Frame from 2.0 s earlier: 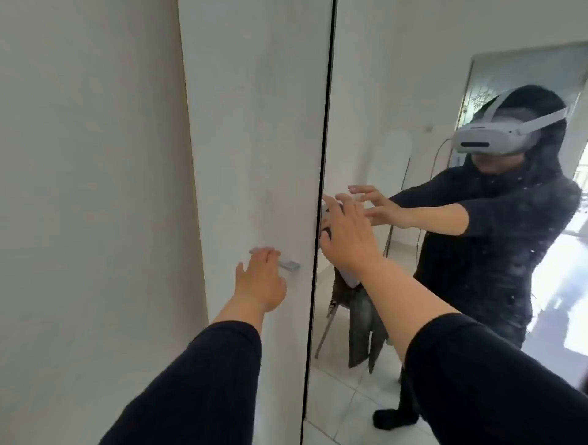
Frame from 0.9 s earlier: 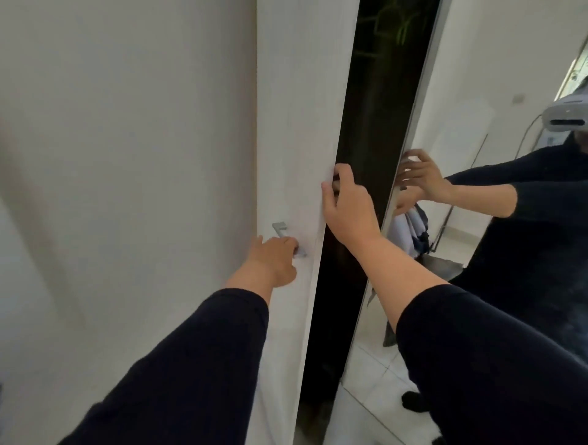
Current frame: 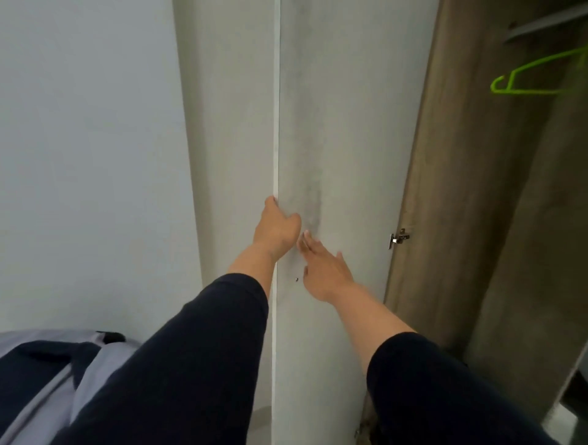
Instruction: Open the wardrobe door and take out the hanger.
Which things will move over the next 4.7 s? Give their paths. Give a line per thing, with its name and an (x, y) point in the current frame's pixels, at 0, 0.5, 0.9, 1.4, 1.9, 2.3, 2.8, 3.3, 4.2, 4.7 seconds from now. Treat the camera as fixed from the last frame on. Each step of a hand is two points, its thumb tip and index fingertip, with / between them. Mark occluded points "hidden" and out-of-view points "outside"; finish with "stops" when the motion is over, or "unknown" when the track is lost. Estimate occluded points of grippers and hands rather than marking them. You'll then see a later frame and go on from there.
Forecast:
white wardrobe door: (340, 211) (328, 210) (392, 165) stops
green plastic hanger: (551, 73) (551, 73) (551, 73) (551, 73) (551, 73) outside outside outside outside outside
left hand: (294, 214)/(284, 203) (278, 220)/(257, 195) (323, 188)/(325, 155) (451, 150)/(453, 130) (527, 89)/(527, 61) (550, 80)/(537, 84) (539, 79)/(548, 75) (556, 82)/(567, 73) (560, 97)/(571, 85) (523, 148)/(529, 143)
right hand: (313, 268)/(301, 234) (299, 260)/(285, 226) (387, 229)/(374, 194) (528, 157)/(544, 119) outside outside outside outside outside outside

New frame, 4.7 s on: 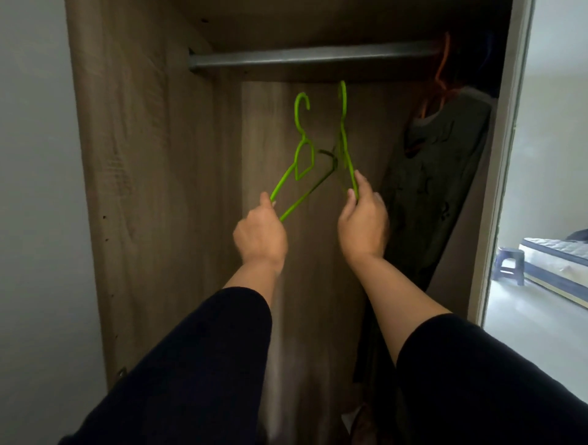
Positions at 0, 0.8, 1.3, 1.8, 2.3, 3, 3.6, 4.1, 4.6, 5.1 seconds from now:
green plastic hanger: (304, 170) (281, 240) (285, 246) (274, 275) (269, 281) (257, 302) (256, 272) (265, 230) (255, 233) (263, 270)
green plastic hanger: (345, 156) (335, 218) (342, 218) (323, 219) (317, 228) (294, 243) (318, 176) (358, 95) (357, 99) (344, 113)
left hand: (264, 205)/(264, 197) (236, 268)/(232, 265) (237, 276)/(233, 274) (252, 330)/(258, 330) (259, 283)/(259, 293) (245, 312)/(246, 314) (242, 280)/(241, 277) (252, 236)/(252, 240) (242, 238)/(242, 242) (251, 277)/(252, 284)
right hand: (353, 189)/(358, 167) (353, 240)/(355, 227) (364, 236)/(364, 225) (340, 251)/(345, 232) (333, 258)/(331, 241) (319, 248)/(317, 241) (338, 192)/(335, 183) (373, 110)/(370, 99) (362, 112)/(364, 99) (262, 250)/(264, 262)

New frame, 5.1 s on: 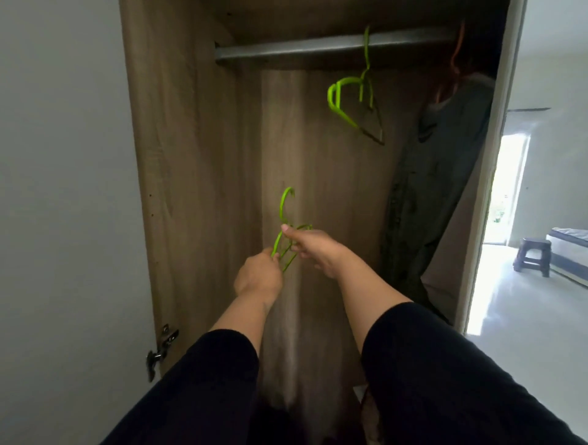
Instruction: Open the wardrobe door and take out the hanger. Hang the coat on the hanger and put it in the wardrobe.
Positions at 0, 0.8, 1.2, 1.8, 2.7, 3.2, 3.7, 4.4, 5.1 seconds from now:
green plastic hanger: (285, 243) outside hidden hidden hidden hidden hidden hidden hidden
left hand: (274, 250)/(274, 257) outside/(223, 421) unknown
right hand: (284, 226)/(285, 237) (286, 425)/outside unknown

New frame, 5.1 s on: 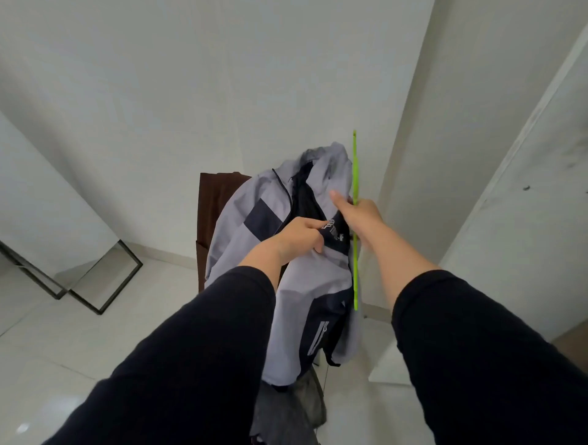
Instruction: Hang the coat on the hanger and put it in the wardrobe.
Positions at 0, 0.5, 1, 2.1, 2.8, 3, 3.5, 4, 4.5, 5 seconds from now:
green plastic hanger: (356, 216) (359, 210) (372, 222) (583, 383) outside outside hidden hidden hidden hidden
gray and navy jacket: (299, 257) (303, 261) (308, 264) (351, 312) outside outside outside outside outside outside
left hand: (318, 250)/(338, 232) (290, 204)/(291, 192) (279, 179)/(267, 177) (398, 216)/(403, 220) outside outside outside unknown
right hand: (330, 190)/(335, 211) (349, 212)/(344, 214) (349, 199)/(354, 214) outside/(561, 321) outside outside unknown

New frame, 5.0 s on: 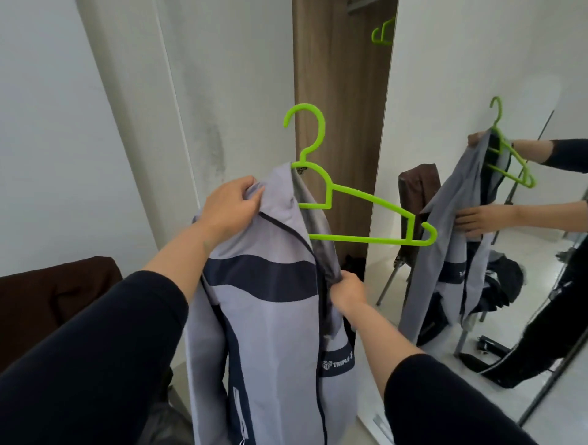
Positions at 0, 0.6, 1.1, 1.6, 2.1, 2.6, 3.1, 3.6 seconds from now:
green plastic hanger: (311, 195) (265, 212) (280, 203) (314, 169) (330, 172) (309, 144) (318, 134) (335, 117)
gray and navy jacket: (271, 312) (269, 325) (277, 311) (305, 271) (317, 293) (306, 259) (319, 231) (346, 209)
left hand: (261, 186)/(248, 202) (222, 204)/(206, 217) (244, 197)/(229, 213) (266, 168)/(247, 189) (250, 187)/(236, 192) (246, 143)/(241, 153) (273, 146)/(271, 141) (331, 119)/(312, 117)
right hand: (335, 288)/(322, 284) (360, 235)/(352, 240) (345, 198)/(342, 210) (332, 165)/(335, 157) (363, 158)/(345, 135) (364, 136)/(357, 127) (382, 140)/(386, 145) (388, 117)/(393, 118)

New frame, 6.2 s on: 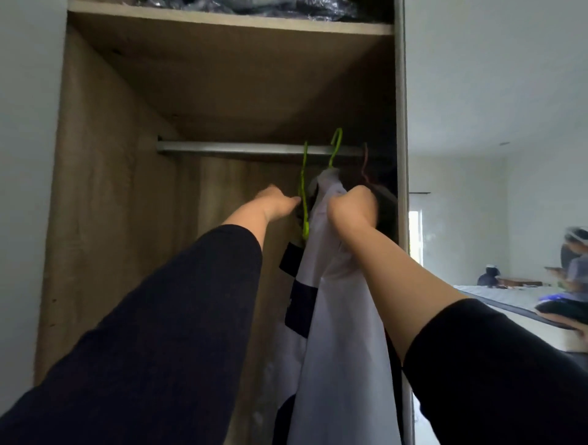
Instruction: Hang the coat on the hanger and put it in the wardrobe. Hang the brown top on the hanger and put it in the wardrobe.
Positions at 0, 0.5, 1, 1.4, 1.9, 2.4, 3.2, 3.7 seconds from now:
green plastic hanger: (329, 184) (327, 183) (318, 183) (314, 183) (313, 179) (313, 179) hidden hidden
green plastic hanger: (304, 193) (285, 191) (265, 188) (256, 177) (221, 261) (222, 297) outside hidden
gray and navy jacket: (335, 312) (333, 305) (327, 305) (323, 308) (327, 334) stops
right hand: (340, 198)/(346, 199) (342, 193)/(345, 193) (334, 186)/(335, 185) (330, 200)/(334, 200) (232, 248)/(236, 262) (241, 283)/(230, 288) outside unknown

